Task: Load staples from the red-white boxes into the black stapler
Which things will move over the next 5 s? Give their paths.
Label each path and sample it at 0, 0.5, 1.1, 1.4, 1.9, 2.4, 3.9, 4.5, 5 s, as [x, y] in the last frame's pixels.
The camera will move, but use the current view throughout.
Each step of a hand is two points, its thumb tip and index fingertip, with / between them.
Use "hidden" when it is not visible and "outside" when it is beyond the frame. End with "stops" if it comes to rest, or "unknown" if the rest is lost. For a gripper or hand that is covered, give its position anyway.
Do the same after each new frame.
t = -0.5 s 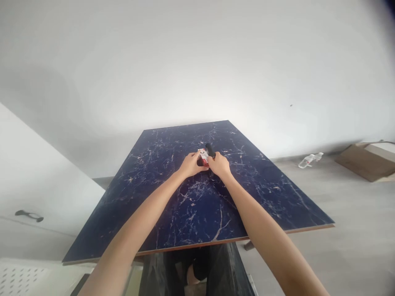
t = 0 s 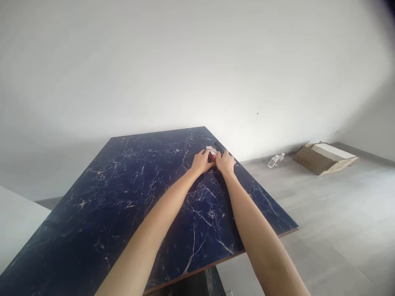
left hand: [216, 163]/[210, 150] [157, 174]/[156, 164] [151, 196]/[152, 184] [151, 196]/[153, 184] [151, 196]/[153, 184] [151, 196]/[153, 184] [110, 189]/[108, 173] unknown
right hand: [219, 152]/[222, 152] [179, 165]/[182, 151] [152, 195]/[157, 181] unknown

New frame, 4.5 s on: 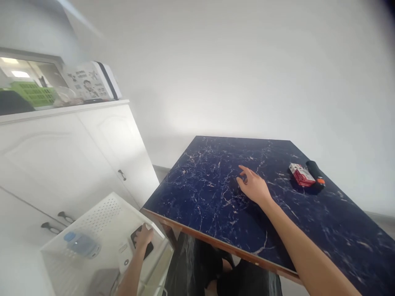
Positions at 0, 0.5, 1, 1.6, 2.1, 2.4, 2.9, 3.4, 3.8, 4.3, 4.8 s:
black smartphone: [142, 242] [143, 242] [146, 239] [99, 204] [155, 184] [169, 182] [170, 181] stops
right hand: [239, 179]/[239, 168] [234, 184]/[232, 174] [233, 187]/[228, 178] [231, 186]/[227, 179] [176, 186]/[174, 179] [179, 186]/[178, 183] [184, 181]/[183, 183] [187, 181]/[184, 179] stops

